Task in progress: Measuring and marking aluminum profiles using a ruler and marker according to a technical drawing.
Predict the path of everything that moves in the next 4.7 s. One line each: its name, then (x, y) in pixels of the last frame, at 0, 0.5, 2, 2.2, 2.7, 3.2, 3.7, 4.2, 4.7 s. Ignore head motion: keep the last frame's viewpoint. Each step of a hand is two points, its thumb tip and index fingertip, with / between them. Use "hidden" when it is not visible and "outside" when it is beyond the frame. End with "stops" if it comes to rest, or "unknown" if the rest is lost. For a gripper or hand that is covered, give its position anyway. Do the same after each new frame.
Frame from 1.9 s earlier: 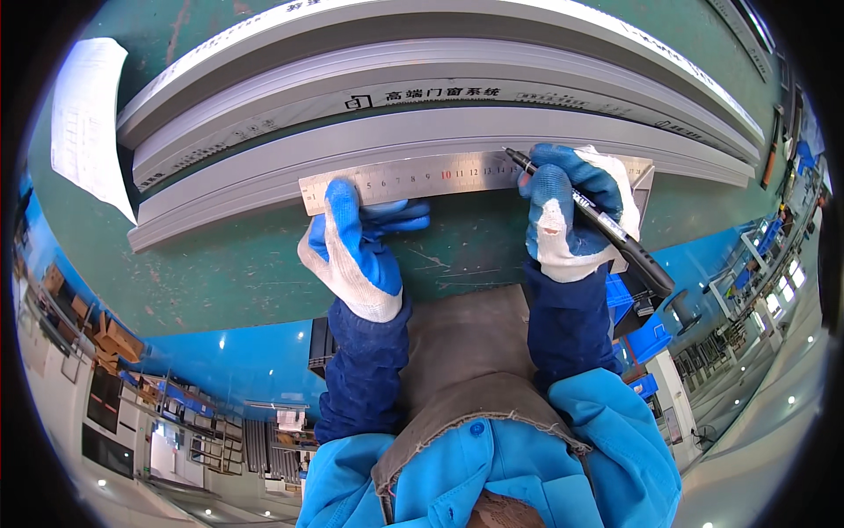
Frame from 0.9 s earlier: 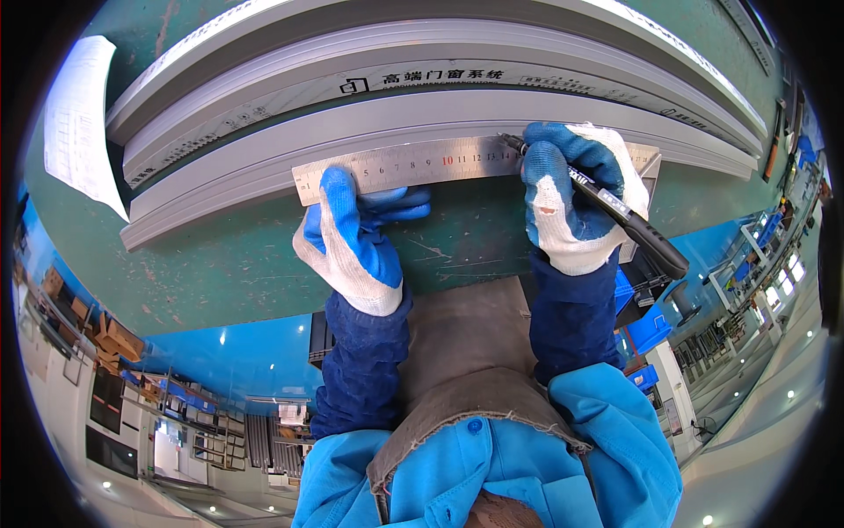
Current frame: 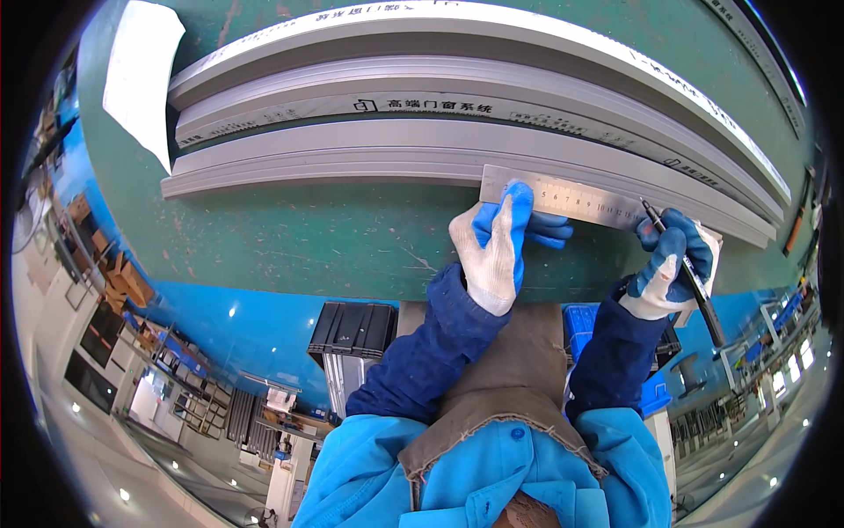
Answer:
steel L-shaped square ruler: (617, 211) (611, 200) (617, 203) (617, 202) (696, 231) (695, 221) stops
black marker pen: (684, 268) (680, 250) (685, 249) (685, 248) (740, 276) (737, 264) (738, 263) (740, 262) (733, 261)
left hand: (499, 200)/(506, 209) (494, 184)/(512, 195) (492, 183)/(517, 196) (493, 180)/(512, 192) (620, 216)/(621, 228) (623, 204)/(626, 219) (624, 201)/(620, 209) stops
right hand: (667, 227)/(676, 225) (661, 215)/(669, 208) (647, 200)/(654, 197) (647, 203)/(652, 199) (730, 241)/(735, 236) (724, 229)/(726, 233) (720, 229)/(723, 225) (724, 229)/(726, 221) (713, 227)/(717, 218)

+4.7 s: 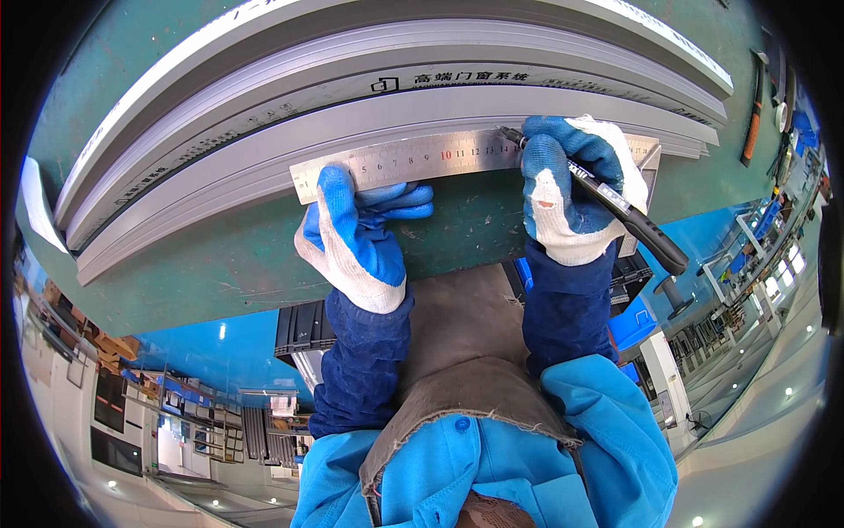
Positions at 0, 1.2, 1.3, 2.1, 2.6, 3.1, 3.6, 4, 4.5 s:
steel L-shaped square ruler: (488, 150) (621, 151) (622, 151) (623, 150) (625, 150) (623, 150) (657, 179) (690, 167) (688, 160)
black marker pen: (601, 194) (688, 192) (689, 191) (689, 188) (696, 191) (691, 190) (709, 229) (726, 203) (726, 193)
left hand: (322, 177)/(363, 168) (507, 149)/(540, 168) (505, 149)/(538, 168) (503, 148)/(517, 151) (504, 147)/(511, 148) (499, 148)/(509, 150) (549, 176)/(533, 169) (628, 158)/(630, 174) (625, 152)/(636, 164)
right hand: (542, 147)/(548, 130) (662, 157)/(668, 148) (661, 157)/(666, 148) (651, 149)/(657, 137) (656, 155)/(659, 142) (650, 149)/(657, 136) (694, 190)/(699, 181) (717, 176)/(719, 172) (712, 163)/(716, 162)

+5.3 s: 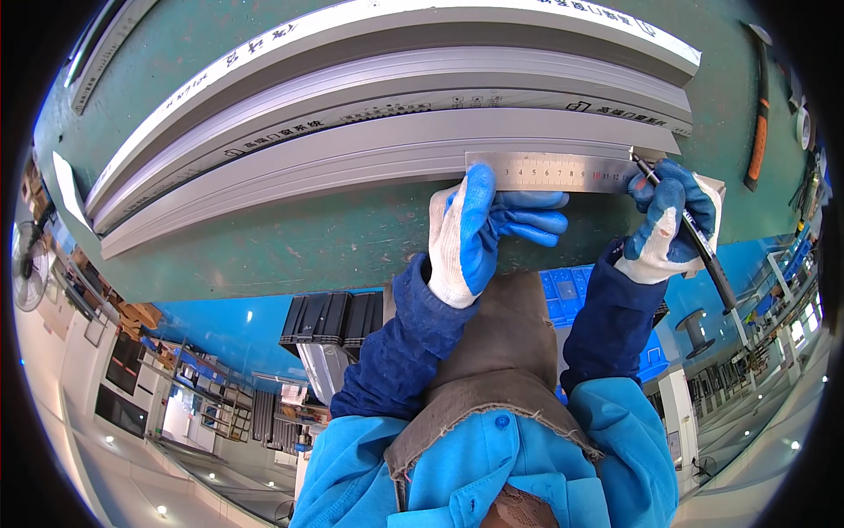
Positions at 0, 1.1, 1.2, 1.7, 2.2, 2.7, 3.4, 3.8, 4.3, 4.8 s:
steel L-shaped square ruler: (617, 176) (626, 175) (626, 175) (634, 179) (651, 182) (641, 179) (633, 179) (643, 178) (643, 180) (415, 257)
black marker pen: (687, 226) (610, 212) (609, 212) (614, 223) (629, 230) (626, 232) (550, 277) (558, 270) (605, 269) (564, 295)
left hand: (471, 168)/(521, 164) (468, 175)/(515, 179) (470, 176)/(517, 180) (483, 177)/(525, 196) (498, 175)/(534, 198) (485, 172)/(523, 188) (500, 230)/(481, 176) (520, 222)/(506, 171) (522, 189)/(540, 209) (309, 269)/(334, 277)
right hand: (662, 181)/(672, 176) (547, 170)/(554, 152) (547, 171)/(553, 151) (556, 182)/(573, 159) (572, 192)/(597, 170) (574, 191)/(591, 169) (517, 245)/(545, 229) (531, 248)/(549, 221) (564, 248)/(594, 217) (533, 276)/(556, 234)

